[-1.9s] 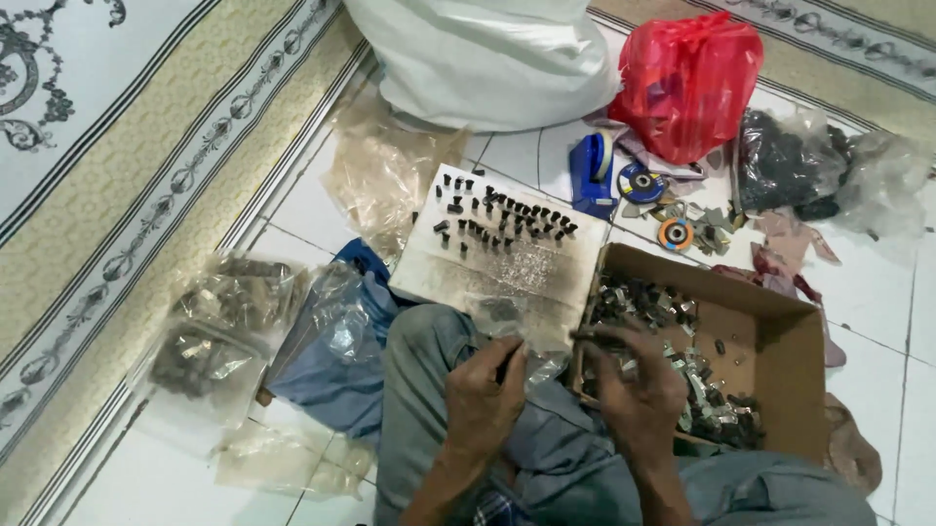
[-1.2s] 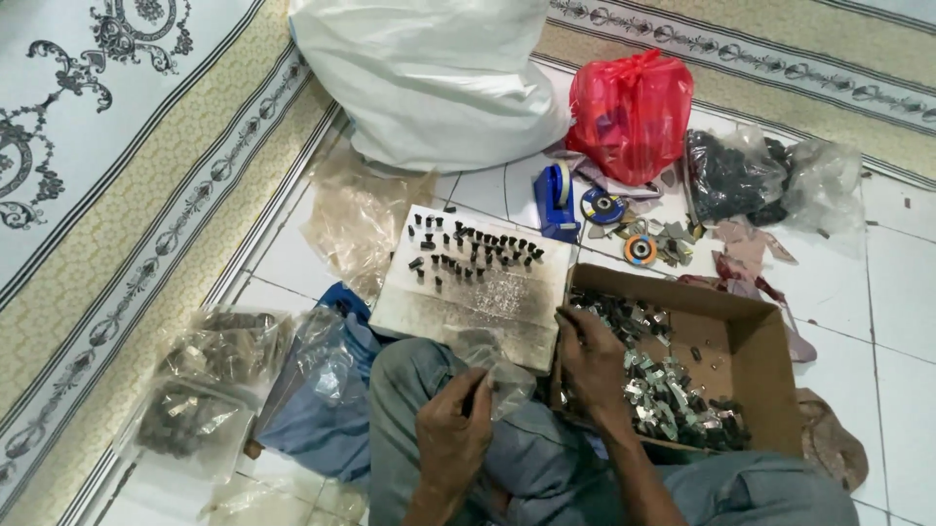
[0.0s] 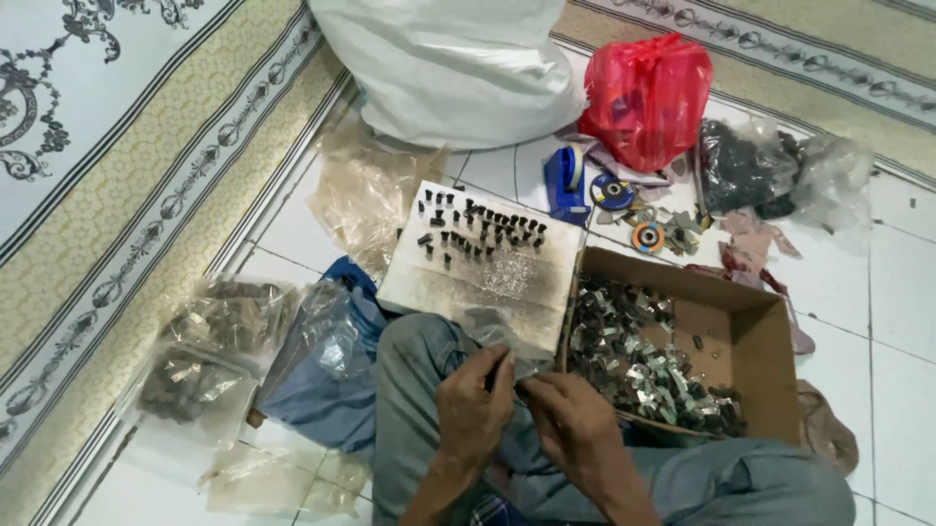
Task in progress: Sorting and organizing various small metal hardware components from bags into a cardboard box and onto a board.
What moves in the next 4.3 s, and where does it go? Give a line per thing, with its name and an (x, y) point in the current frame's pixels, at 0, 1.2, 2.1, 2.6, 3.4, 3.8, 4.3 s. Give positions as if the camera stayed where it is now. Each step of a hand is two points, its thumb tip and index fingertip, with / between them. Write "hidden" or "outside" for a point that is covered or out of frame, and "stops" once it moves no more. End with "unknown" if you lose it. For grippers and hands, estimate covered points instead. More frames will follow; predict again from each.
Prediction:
small clear plastic bag: (506, 345) (517, 358) (502, 358) (525, 346) (549, 343) (540, 338) (524, 342)
left hand: (510, 362)/(506, 350) (512, 362)/(510, 348) (502, 372)/(501, 355) (526, 343)/(521, 329) (547, 341)/(544, 330) (544, 344)/(543, 329) (504, 341)/(498, 327)
right hand: (535, 409)/(525, 382) (585, 326)/(584, 316) (511, 269)/(511, 252) (584, 374)/(576, 356) (555, 376)/(549, 363) (554, 369)/(549, 350) (576, 310)/(570, 306)

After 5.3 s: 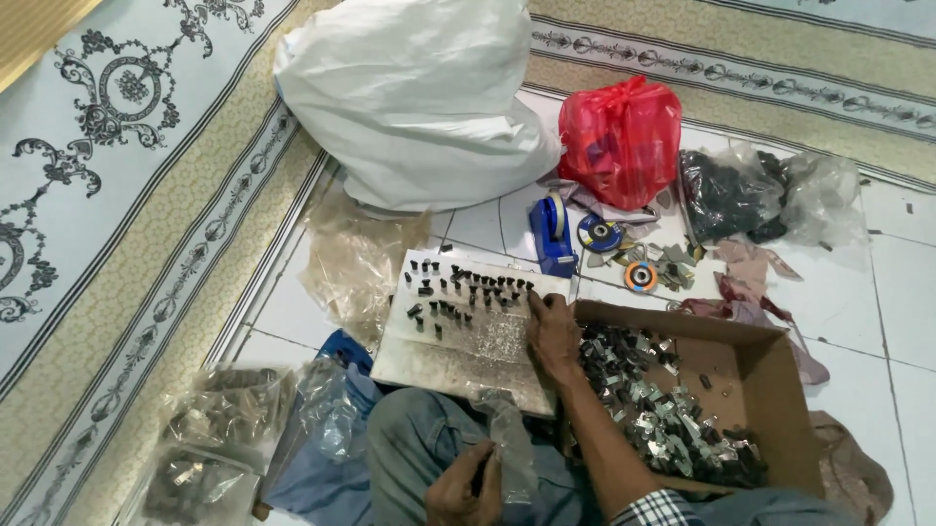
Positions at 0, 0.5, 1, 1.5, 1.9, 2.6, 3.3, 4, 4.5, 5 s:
small clear plastic bag: (506, 438) (507, 441) (501, 436) (479, 416) (486, 443) (482, 435) (489, 451) (491, 466) stops
left hand: (496, 462)/(490, 451) (501, 461)/(494, 448) (490, 433)/(485, 422) (489, 435)/(484, 423) (473, 453)/(470, 440) (466, 465)/(460, 453) (474, 446)/(472, 428) (487, 467)/(481, 451) (481, 496)/(478, 486) (483, 496)/(479, 485)
right hand: (535, 311)/(528, 294) (526, 320)/(529, 313) (524, 460)/(524, 447) (522, 481)/(498, 436) (526, 325)/(527, 310) (513, 287)/(506, 272) (548, 442)/(538, 420) (517, 494)/(509, 474) (460, 319)/(459, 295) (453, 317)/(451, 309)

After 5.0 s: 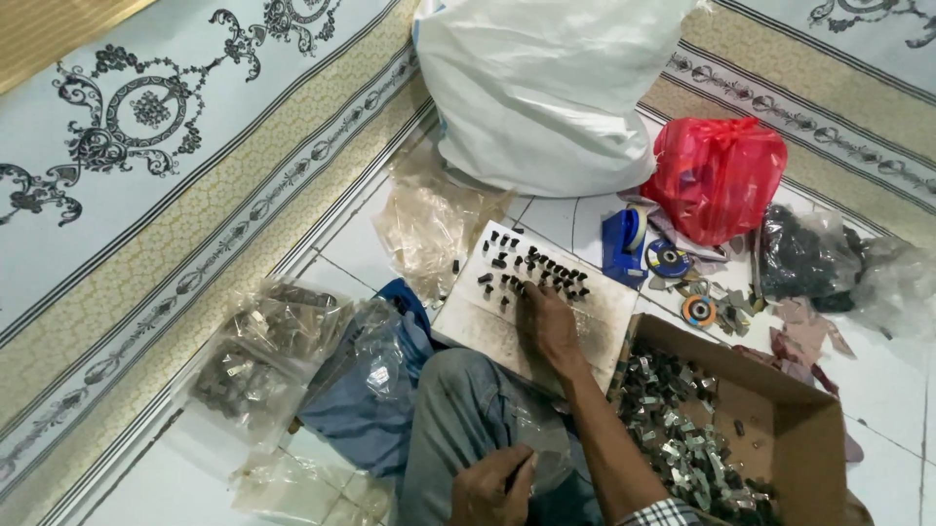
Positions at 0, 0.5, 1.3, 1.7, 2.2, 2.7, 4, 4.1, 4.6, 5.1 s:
small clear plastic bag: (538, 441) (549, 440) (627, 415) (615, 403) (575, 402) (569, 416) (594, 417) (592, 411) (613, 402) (578, 427)
bunch of small black parts: (521, 289) (577, 327) (632, 398) hidden hidden hidden hidden hidden hidden hidden
left hand: (531, 468)/(529, 456) (539, 463)/(538, 453) (632, 397)/(632, 388) (630, 403)/(628, 390) (564, 418)/(561, 404) (559, 447)/(554, 436) (601, 428)/(602, 414) (602, 428)/(603, 413) (622, 412)/(624, 396) (566, 420)/(564, 404)
right hand: (522, 299)/(521, 291) (574, 328)/(578, 314) (635, 417)/(642, 387) (621, 438)/(620, 401) (590, 345)/(590, 329) (572, 298)/(569, 282) (614, 461)/(622, 440) (606, 454)/(617, 429) (609, 456)/(608, 415) (616, 437)/(607, 411)

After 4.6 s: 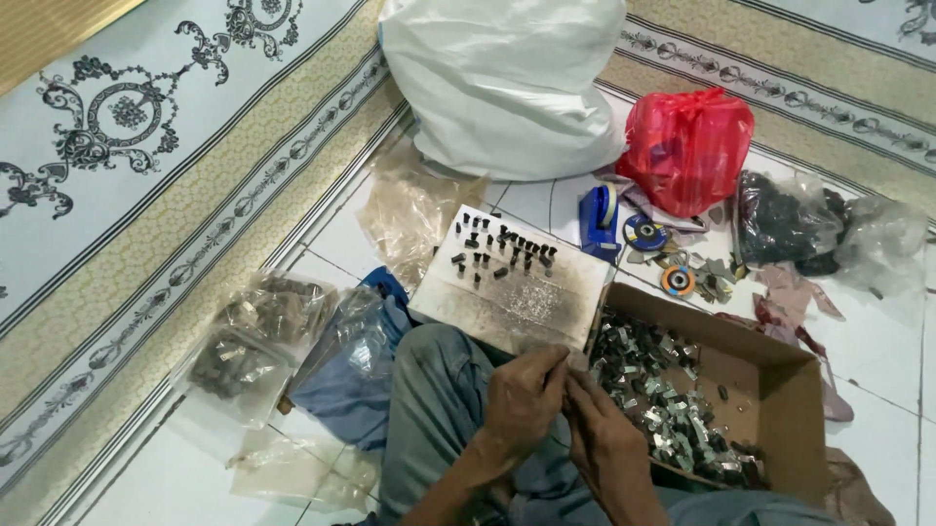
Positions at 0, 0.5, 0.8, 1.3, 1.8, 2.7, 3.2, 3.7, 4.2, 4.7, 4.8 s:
small clear plastic bag: (565, 359) (532, 387) (526, 398) (515, 363) (481, 362) (526, 357) (531, 355) (527, 345) (540, 335) (513, 325) (509, 322)
left hand: (564, 364)/(566, 349) (521, 380)/(519, 365) (524, 403)/(523, 387) (515, 345)/(515, 332) (494, 390)/(492, 373) (528, 322)/(532, 319) (525, 307)/(528, 304) (527, 303)/(522, 303) (532, 302)/(526, 307) (503, 295)/(505, 298) (494, 293)/(495, 295)
right hand: (570, 415)/(566, 376) (573, 396)/(564, 372) (516, 303)/(514, 289) (498, 294)/(494, 289) (469, 292)/(464, 286) (529, 356)/(526, 331) (558, 346)/(554, 330) (553, 326)/(551, 322) (578, 293)/(577, 300) (527, 302)/(545, 287) (526, 303)/(536, 293)

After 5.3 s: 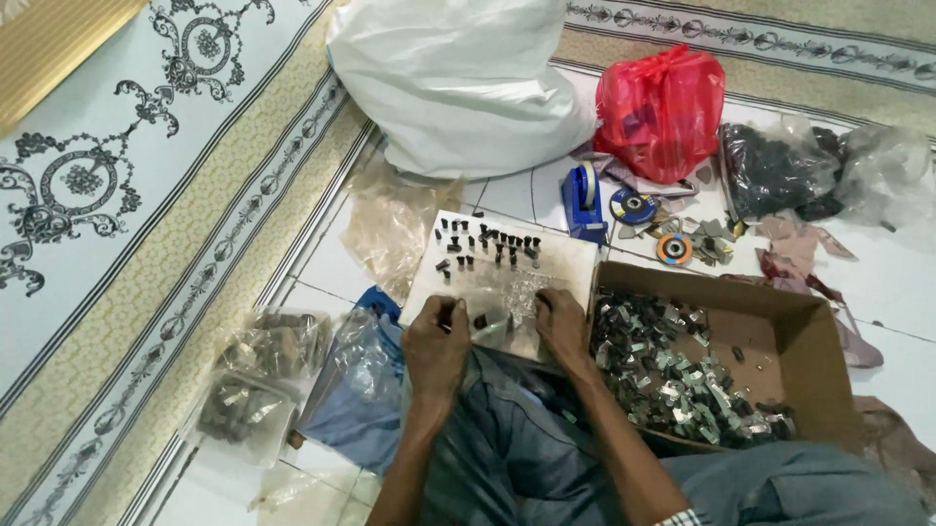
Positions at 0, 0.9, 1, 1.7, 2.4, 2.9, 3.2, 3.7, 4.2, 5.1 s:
small clear plastic bag: (488, 314) (493, 316) (499, 316) (471, 329) (467, 334) (459, 329) (463, 337) (460, 332) (471, 335) (467, 371)
left hand: (460, 303)/(463, 310) (479, 315)/(475, 303) (483, 320)/(480, 307) (458, 337)/(455, 328) (458, 342)/(454, 332) (460, 345)/(460, 336) (449, 350)/(449, 345) (447, 344)/(447, 338) (479, 361)/(477, 344) (449, 383)/(449, 373)
right hand: (540, 301)/(537, 294) (550, 280)/(550, 269) (536, 314)/(537, 296) (521, 280)/(520, 262) (513, 301)/(511, 283) (493, 366)/(474, 336) (481, 280)/(474, 266) (486, 261)/(482, 241) (510, 383)/(493, 361) (432, 271)/(432, 261)

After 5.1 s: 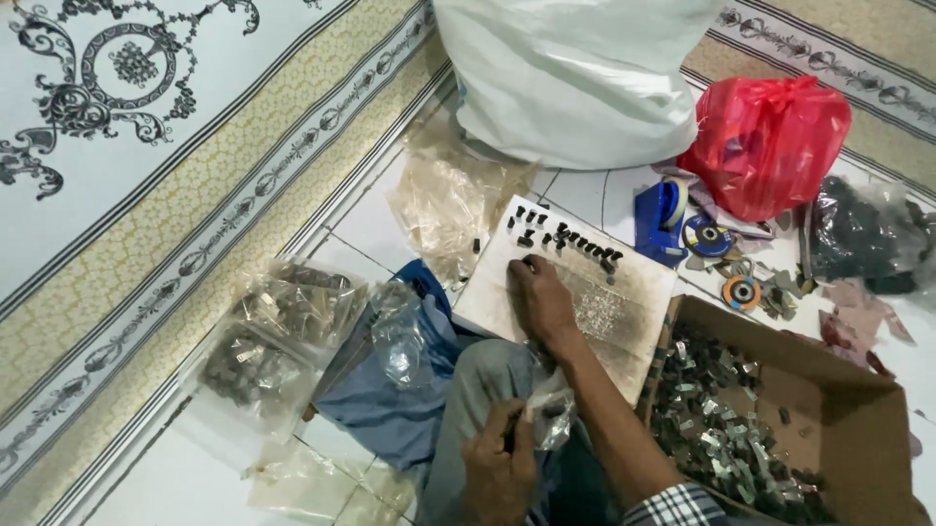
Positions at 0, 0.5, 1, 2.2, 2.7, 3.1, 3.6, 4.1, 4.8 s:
small clear plastic bag: (550, 412) (575, 394) (615, 405) (591, 424) (624, 417) (628, 418) (582, 425) (590, 427) (691, 436)
left hand: (527, 420)/(527, 408) (563, 404)/(565, 387) (639, 424)/(639, 408) (573, 433)/(574, 420) (645, 436)/(645, 417) (653, 437)/(660, 423) (570, 437)/(567, 422) (575, 428)/(575, 410) (703, 446)/(708, 430)
right hand: (510, 275)/(510, 263) (611, 416)/(614, 381) (629, 443)/(629, 416) (630, 273)/(624, 261) (619, 472)/(625, 429) (637, 458)/(637, 434) (589, 264)/(598, 236) (633, 320)/(627, 310) (679, 479)/(679, 441)

